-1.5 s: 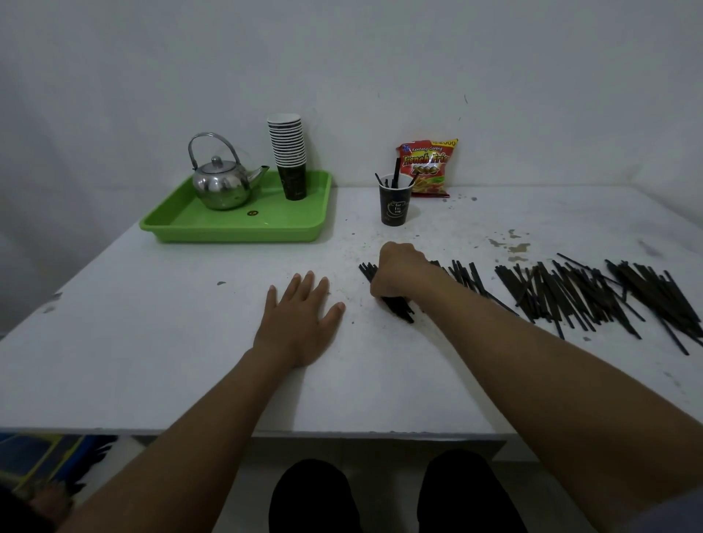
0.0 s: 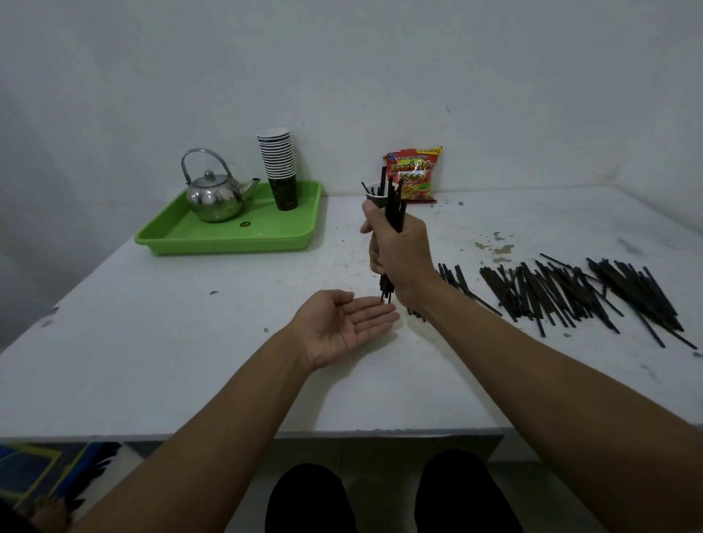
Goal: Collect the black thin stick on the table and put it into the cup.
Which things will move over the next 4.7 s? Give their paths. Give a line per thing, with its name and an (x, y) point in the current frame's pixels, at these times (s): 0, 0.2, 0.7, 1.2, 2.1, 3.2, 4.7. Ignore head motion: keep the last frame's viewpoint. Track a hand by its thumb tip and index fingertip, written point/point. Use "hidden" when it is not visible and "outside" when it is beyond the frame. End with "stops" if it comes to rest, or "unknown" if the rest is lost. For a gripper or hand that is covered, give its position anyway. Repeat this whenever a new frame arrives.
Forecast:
bunch of thin black sticks: (391, 236) (389, 271) (394, 275) (419, 225) (396, 177) (400, 185) (400, 185)
bunch of thin black sticks: (448, 284) (448, 284) (448, 284) (448, 284) (448, 284) (448, 284) (439, 299)
left hand: (359, 300)/(389, 308) (362, 307)/(394, 315) (367, 308)/(398, 317) (358, 251)/(372, 264) (394, 216)/(381, 197) (375, 237)/(358, 211) (377, 301)/(366, 277)
right hand: (366, 204)/(366, 231) (361, 224)/(367, 239) (366, 228)/(375, 256) (411, 174)/(414, 204) (401, 137)/(384, 161) (409, 198)/(420, 175) (428, 287)/(435, 280)

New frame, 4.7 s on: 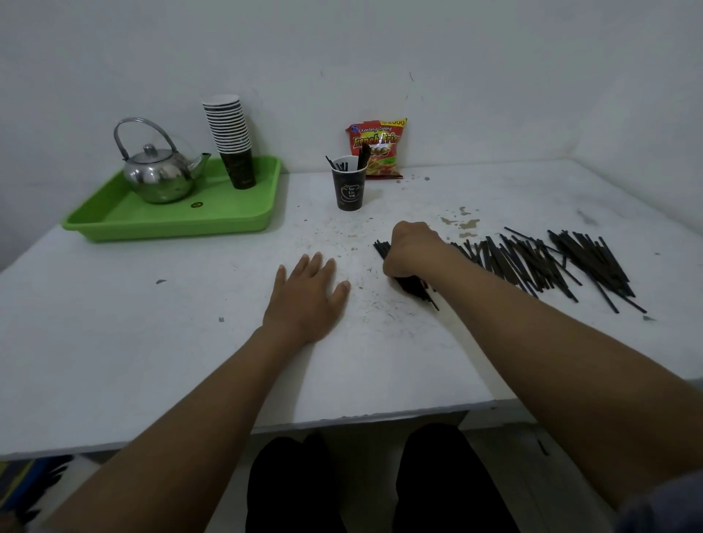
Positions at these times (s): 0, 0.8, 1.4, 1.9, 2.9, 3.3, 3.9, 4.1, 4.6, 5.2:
bunch of thin black sticks: (406, 277) (410, 267) (406, 200) (390, 225) (387, 187) (381, 131) (357, 148) (355, 158) (348, 166) (363, 156)
left hand: (343, 281)/(331, 257) (345, 282)/(331, 257) (350, 274)/(378, 283) (363, 289)/(392, 297) (332, 217)/(344, 225) (357, 194)/(325, 171) (357, 192)/(342, 174) (358, 191)/(342, 173) (359, 190)/(342, 175) (379, 225)/(356, 201)
right hand: (395, 264)/(402, 257) (397, 257)/(403, 256) (379, 169)/(394, 198) (362, 189)/(370, 204) (381, 131)/(382, 163) (397, 81)/(380, 112) (355, 110)/(339, 134) (348, 120)/(344, 132) (345, 144)/(341, 142) (409, 189)/(413, 180)

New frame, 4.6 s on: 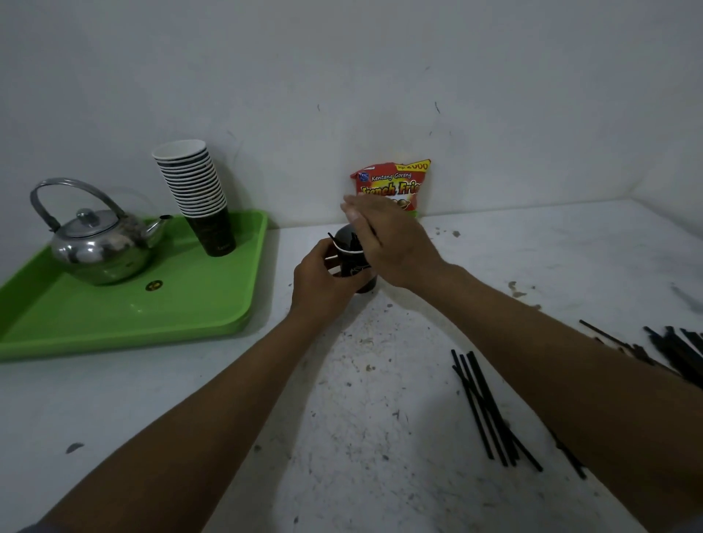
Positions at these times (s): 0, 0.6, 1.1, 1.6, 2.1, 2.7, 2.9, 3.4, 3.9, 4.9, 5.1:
bunch of thin black sticks: (357, 241) (376, 229) stops
bunch of thin black sticks: (595, 440) (595, 440) (566, 433) (552, 437) (563, 447) (533, 421) (519, 400) (515, 355) (581, 305) (535, 367) (551, 344)
left hand: (372, 269)/(348, 244) (406, 335)/(369, 290) (448, 400)/(434, 349) (441, 403)/(430, 352) (440, 403)/(430, 354) (442, 404)/(431, 355) (441, 403)/(430, 354) (444, 403)/(432, 354) (440, 389)/(475, 404) (448, 414)/(485, 433) (448, 413)/(487, 436)
right hand: (353, 212)/(346, 204) (451, 289)/(453, 266) (487, 401)/(527, 367) (488, 415)/(529, 405) (531, 416)/(537, 394) (532, 417)/(518, 383) (512, 409)/(514, 386) (515, 361)/(509, 341) (532, 243)/(528, 299) (496, 281)/(487, 323) (510, 263)/(498, 308)

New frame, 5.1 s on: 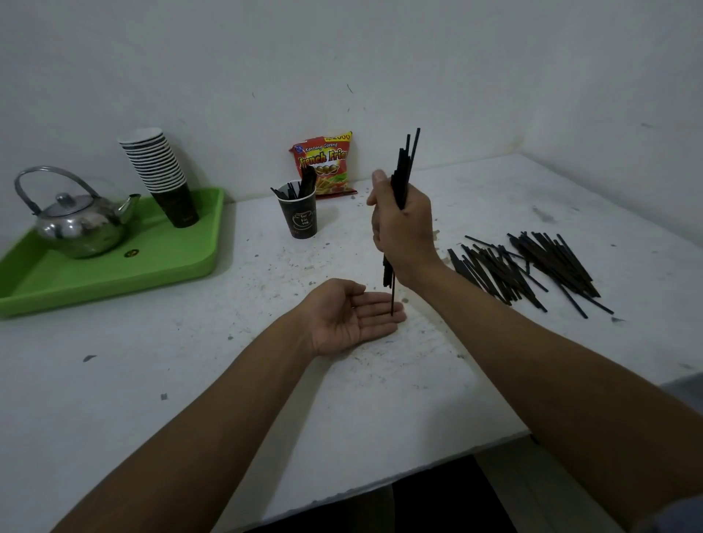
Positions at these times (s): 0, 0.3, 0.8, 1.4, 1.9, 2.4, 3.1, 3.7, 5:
bunch of thin black sticks: (395, 215) (390, 238) (373, 247) (340, 183) (305, 159) (297, 175) (295, 191) (302, 184) (302, 184)
bunch of thin black sticks: (490, 275) (490, 275) (490, 275) (490, 275) hidden hidden hidden hidden (476, 269)
left hand: (363, 296)/(391, 308) (359, 295)/(387, 303) (348, 289)/(377, 295) (294, 225)/(293, 233) (314, 213)/(294, 192) (311, 210)/(291, 194) (311, 211)/(292, 196) (313, 213)/(270, 186) (427, 280)/(416, 255)
right hand: (377, 176)/(372, 205) (360, 207)/(370, 226) (344, 219)/(346, 213) (333, 131)/(335, 165) (312, 95)/(295, 120) (286, 136)/(278, 161) (283, 145)/(288, 141) (281, 153)/(290, 141) (467, 275)/(474, 265)

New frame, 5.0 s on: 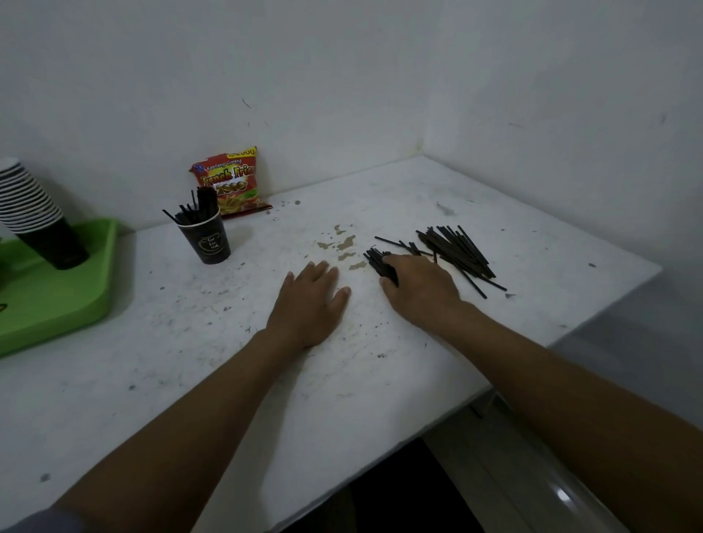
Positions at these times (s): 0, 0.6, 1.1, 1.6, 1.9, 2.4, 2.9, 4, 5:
bunch of thin black sticks: (387, 268) (401, 282) (395, 281) (391, 226) (362, 204) (338, 238) (333, 251) (311, 245) (296, 259)
left hand: (345, 286)/(334, 263) (345, 287)/(334, 262) (345, 288)/(334, 263) (333, 277)/(335, 269) (318, 279)/(346, 285) (316, 298)/(349, 306) (312, 299)/(342, 306) (288, 295)/(316, 301) (283, 294)/(310, 297)
right hand: (381, 275)/(388, 264) (398, 282)/(404, 273) (395, 281)/(397, 275) (377, 224)/(375, 232) (338, 178)/(358, 208) (308, 216)/(313, 219) (301, 214)/(315, 228) (295, 201)/(313, 239) (271, 213)/(293, 237)

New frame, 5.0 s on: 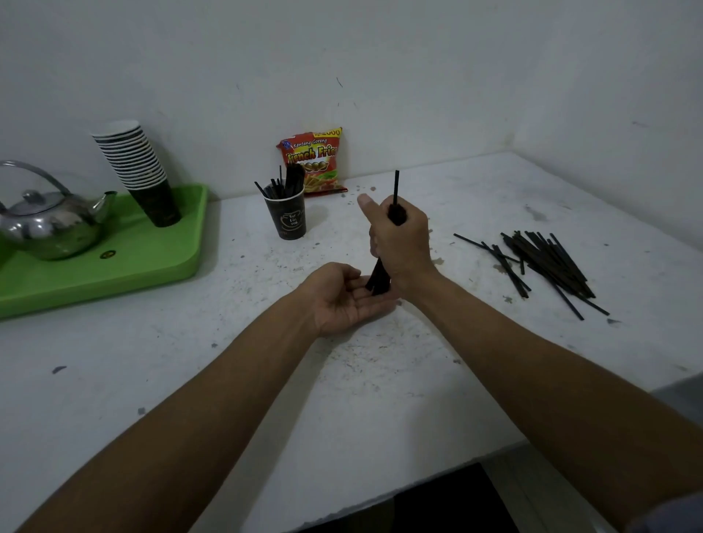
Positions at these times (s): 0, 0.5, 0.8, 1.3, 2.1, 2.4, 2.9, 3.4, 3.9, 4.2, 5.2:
bunch of thin black sticks: (388, 247) (386, 251) (378, 237) (325, 172) (293, 172) (287, 179) stops
left hand: (359, 281)/(386, 288) (357, 281)/(385, 289) (343, 271)/(370, 280) (290, 216)/(252, 206) (301, 215)/(280, 196) (300, 216)/(280, 199) (300, 217)/(279, 198) (301, 218)/(278, 200) (335, 197)/(308, 162) (427, 225)/(407, 191) (465, 271)/(446, 247)
right hand: (363, 197)/(382, 225) (358, 199)/(366, 222) (358, 185)/(371, 220) (337, 110)/(320, 147) (293, 119)/(282, 156) (263, 139)/(273, 141) (281, 135)/(291, 116) (272, 162)/(270, 168) (380, 178)/(386, 158) (463, 214)/(479, 189) (503, 259)/(520, 256)

